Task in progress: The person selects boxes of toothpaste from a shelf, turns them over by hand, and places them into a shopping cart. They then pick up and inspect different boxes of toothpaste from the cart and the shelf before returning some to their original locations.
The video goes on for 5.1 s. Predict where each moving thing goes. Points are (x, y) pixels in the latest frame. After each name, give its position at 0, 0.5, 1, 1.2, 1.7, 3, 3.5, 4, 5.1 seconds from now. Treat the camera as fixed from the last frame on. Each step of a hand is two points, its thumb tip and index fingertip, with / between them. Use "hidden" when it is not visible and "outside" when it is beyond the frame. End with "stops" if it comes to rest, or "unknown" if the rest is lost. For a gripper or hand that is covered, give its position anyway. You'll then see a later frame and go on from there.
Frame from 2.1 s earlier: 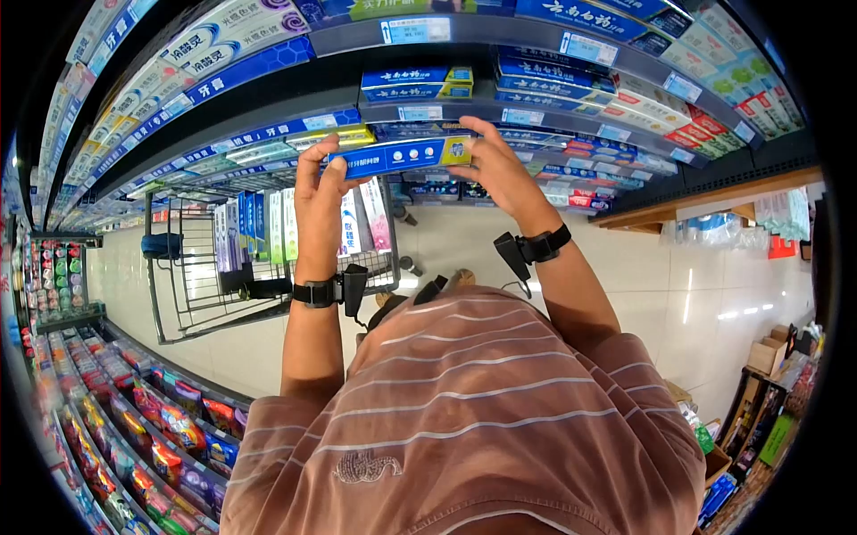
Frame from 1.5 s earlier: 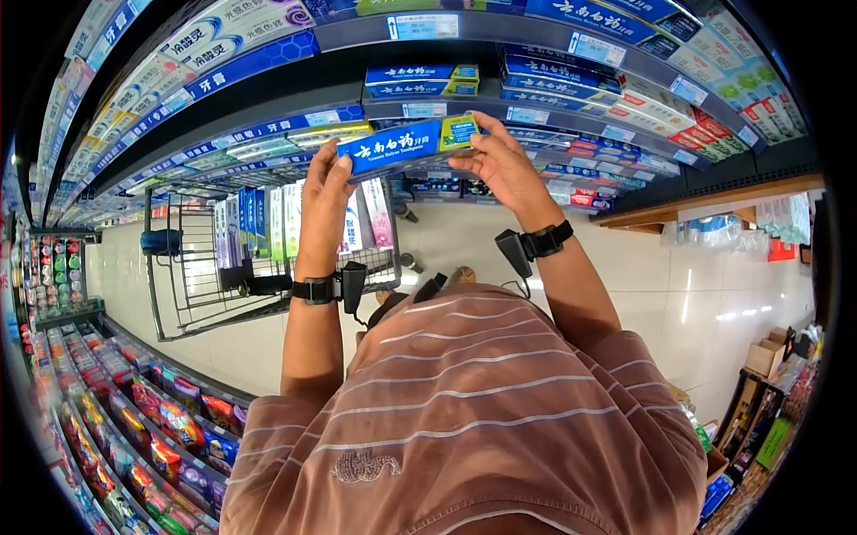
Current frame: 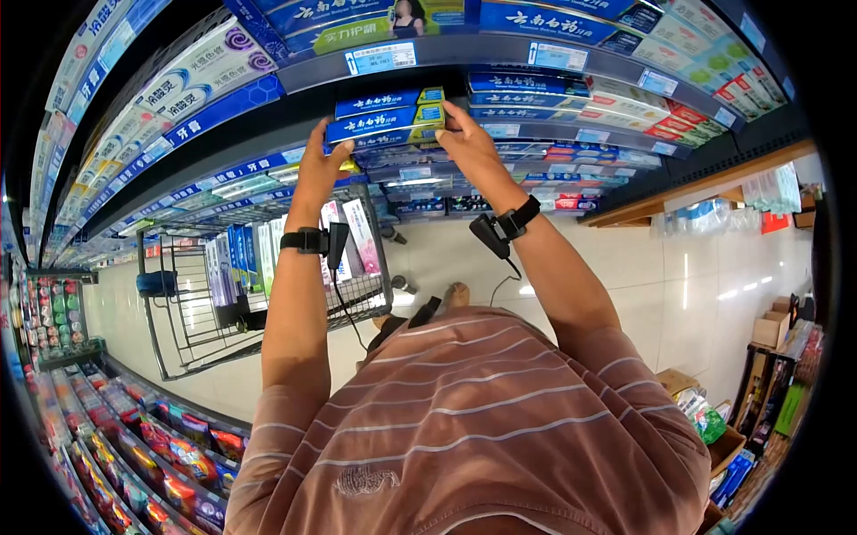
blue Yunnan Baiyao toothpaste box: (386, 123) (389, 105) (393, 87) stops
blue Yunnan Baiyao toothpaste box: (249, 257) (249, 257) (249, 257) (249, 257) (249, 257) (234, 255) (230, 250) (258, 272) (298, 235)
left hand: (351, 143)/(327, 121) (360, 126)/(331, 107) (366, 114)/(343, 99) (365, 113)/(342, 98) (291, 233)/(293, 232) (233, 270)/(246, 272) (227, 287)/(240, 283) (200, 258)/(219, 243) (227, 244)/(249, 232)
right hand: (438, 132)/(444, 102) (438, 124)/(445, 95) (432, 113)/(447, 90) (431, 118)/(446, 92) (419, 190)/(414, 192) (286, 270)/(291, 264) (230, 260)/(234, 249) (270, 258)/(261, 268) (351, 226)/(342, 227)

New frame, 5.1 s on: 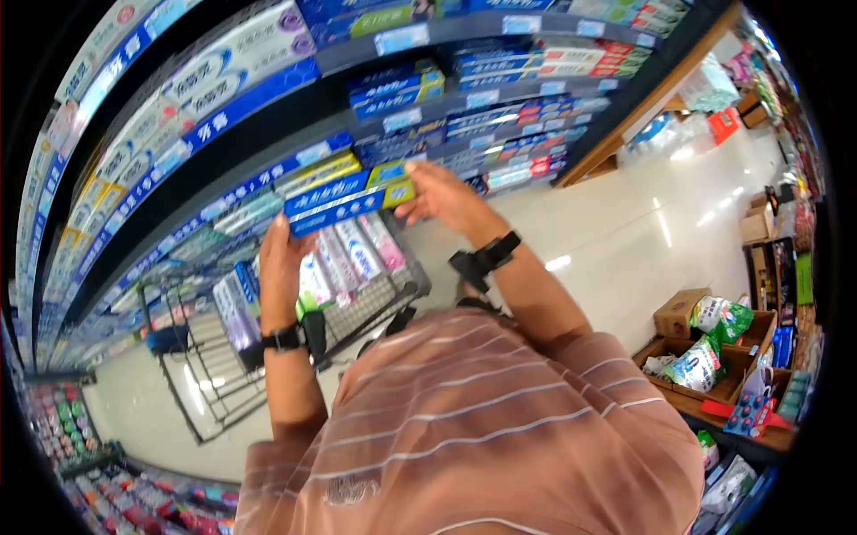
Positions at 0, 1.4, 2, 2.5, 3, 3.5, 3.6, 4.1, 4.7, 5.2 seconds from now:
blue Yunnan Baiyao toothpaste box: (351, 198) (388, 155) (387, 151) (395, 155) (398, 161) (397, 161) (397, 158) (392, 143) (398, 139) (409, 136)
left hand: (278, 221)/(295, 210) (329, 174)/(328, 162) (330, 157)/(339, 151) (341, 156)/(350, 152) (345, 162)/(355, 161) (341, 162)/(345, 156) (338, 161)/(345, 155) (327, 153)/(343, 151) (343, 149)/(347, 138) (351, 141)/(361, 132)
right hand: (411, 164)/(396, 176) (452, 125)/(435, 127) (630, 43)/(601, 25) (475, 283)/(457, 259) (476, 295)/(465, 279) (650, 209)/(613, 186) (747, 100)/(709, 67) (454, 105)/(441, 119) (457, 105)/(439, 116) (466, 105)/(449, 112)

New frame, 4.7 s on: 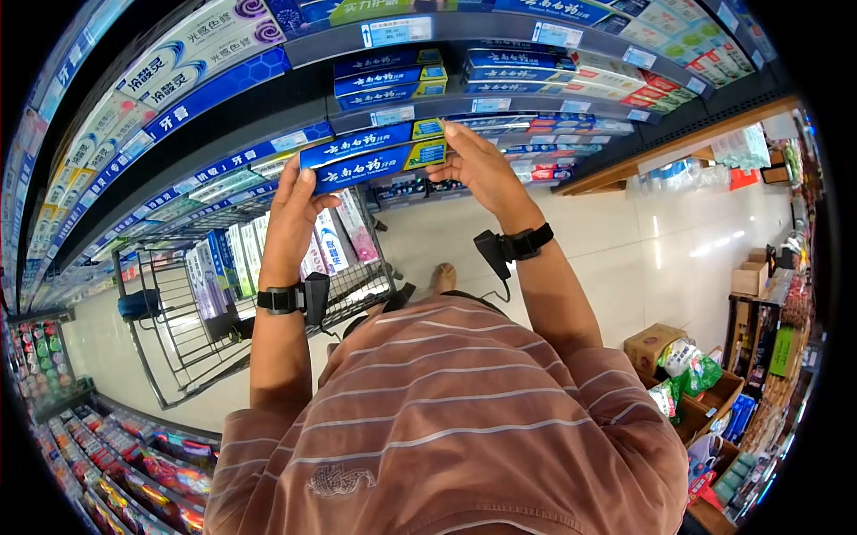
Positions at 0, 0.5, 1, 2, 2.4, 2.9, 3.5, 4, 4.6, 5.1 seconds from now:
blue Yunnan Baiyao toothpaste box: (374, 155) (390, 150) (401, 144) (400, 117) (391, 91) (390, 79) (390, 77) (399, 76) hidden hidden
left hand: (303, 168)/(314, 147) (315, 158)/(333, 141) (338, 158)/(340, 136) (343, 126)/(339, 119) (338, 97)/(345, 105) (342, 85)/(337, 90) (340, 61)/(329, 54) (360, 68)/(364, 52) (380, 60)/(364, 43) (252, 236)/(241, 237)
right hand: (451, 127)/(430, 131) (463, 126)/(444, 125) (471, 135)/(453, 119) (467, 115)/(456, 100) (445, 90)/(439, 86) (437, 89)/(441, 76) (452, 110)/(455, 87) (472, 136)/(471, 115) (458, 141)/(456, 121) (391, 180)/(385, 182)

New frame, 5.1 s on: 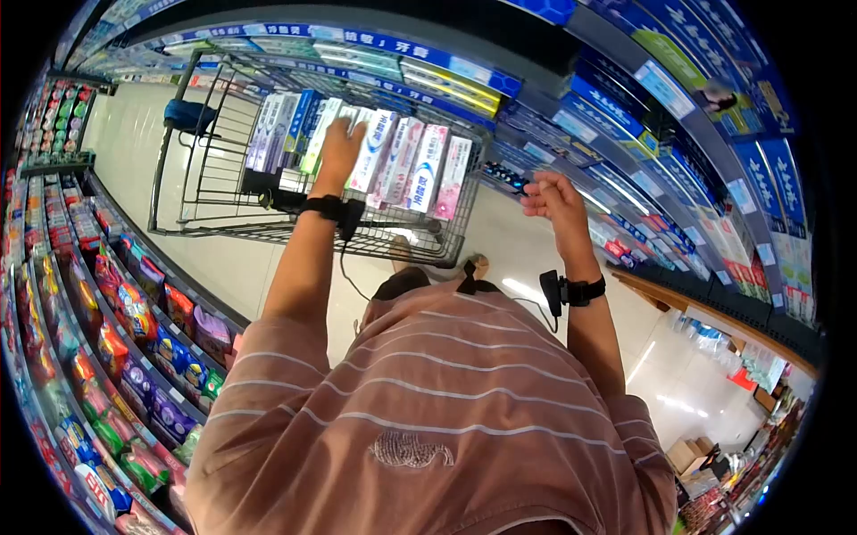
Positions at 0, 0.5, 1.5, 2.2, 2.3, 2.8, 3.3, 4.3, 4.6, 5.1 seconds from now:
blue Yunnan Baiyao toothpaste box: (300, 124) (300, 118) (287, 124) (363, 133) (370, 146) (367, 168) (349, 150) (367, 143) (379, 142) (471, 159)
left hand: (363, 125)/(348, 117) (297, 141)/(285, 139) (274, 145)/(286, 150) (318, 169)/(329, 155) (296, 128)/(307, 111) (302, 116)/(333, 110) (255, 121)/(298, 101) (297, 152)/(311, 110) (308, 151)/(321, 108) (404, 159)/(414, 120)
right hand: (545, 182)/(535, 177) (460, 184)/(454, 183) (390, 179)/(393, 173) (369, 149)/(365, 134) (389, 154)/(366, 143) (410, 164)/(359, 163) (417, 153)/(396, 150) (425, 175)/(439, 130) (437, 181)/(448, 137) (522, 210)/(544, 169)

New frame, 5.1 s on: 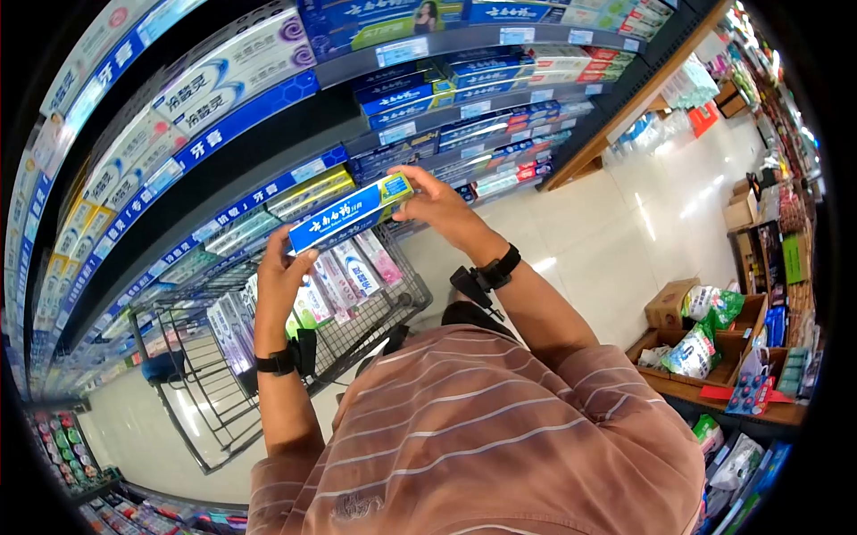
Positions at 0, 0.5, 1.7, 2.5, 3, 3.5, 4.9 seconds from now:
blue Yunnan Baiyao toothpaste box: (349, 214) (387, 104) (407, 84) stops
metal shopping cart: (268, 341) (268, 341) (268, 341) (268, 341) (284, 337) (283, 340) (296, 351)
left hand: (314, 253)/(299, 227) (354, 134)/(342, 120) (380, 99)/(360, 86) (334, 306)/(325, 303) (325, 331)/(321, 332) (339, 312)/(334, 311) (350, 387)/(349, 397)
right hand: (403, 206)/(390, 172) (480, 146)/(473, 128) (496, 157)/(484, 144) (429, 240)/(426, 238) (400, 273)/(402, 274) (402, 276)/(403, 279) (419, 288)/(413, 290)

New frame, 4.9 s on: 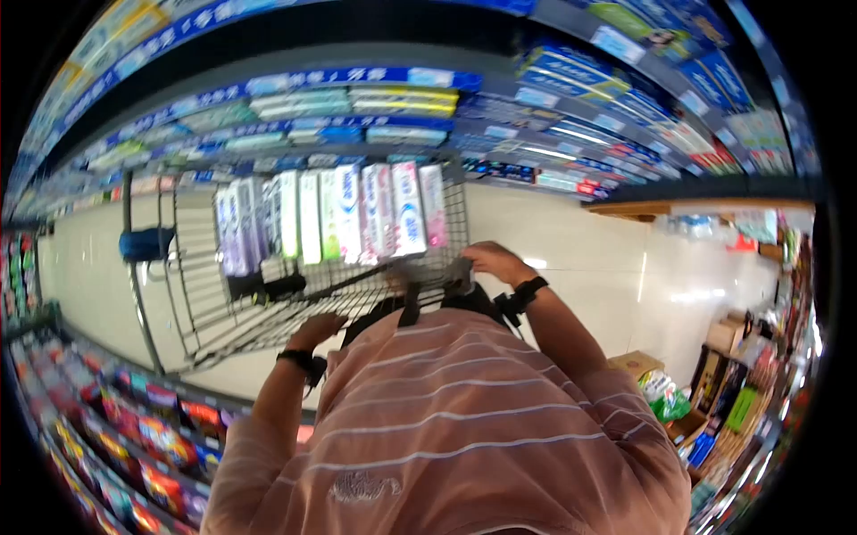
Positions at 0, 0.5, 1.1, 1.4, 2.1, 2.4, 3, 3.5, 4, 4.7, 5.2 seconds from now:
metal shopping cart: (297, 257) (294, 244) (290, 241) (291, 238) (290, 239) (289, 242) (291, 239) (294, 239) (285, 260) stops
white and purple toothpaste box: (245, 225) (245, 225) (245, 225) (245, 225) (245, 225) (245, 225) (245, 225) (249, 215) (282, 227) (317, 221) (331, 219)
left hand: (345, 322)/(337, 329) (335, 301)/(332, 316) (325, 296)/(318, 302) (320, 290)/(315, 302) (246, 247)/(232, 250) (244, 248)/(226, 248) (244, 248)/(224, 250) (242, 240)/(245, 247) (242, 249)/(261, 238) (268, 230)/(284, 213) (261, 215)/(283, 204)
right hand: (468, 258)/(460, 256) (452, 237)/(451, 242) (440, 238)/(436, 240) (437, 234)/(432, 237) (442, 230)/(435, 228) (451, 237)/(444, 232) (452, 231)/(448, 230) (458, 228)/(452, 221) (396, 186)/(390, 171) (383, 167)/(371, 151) (396, 171)/(385, 180)

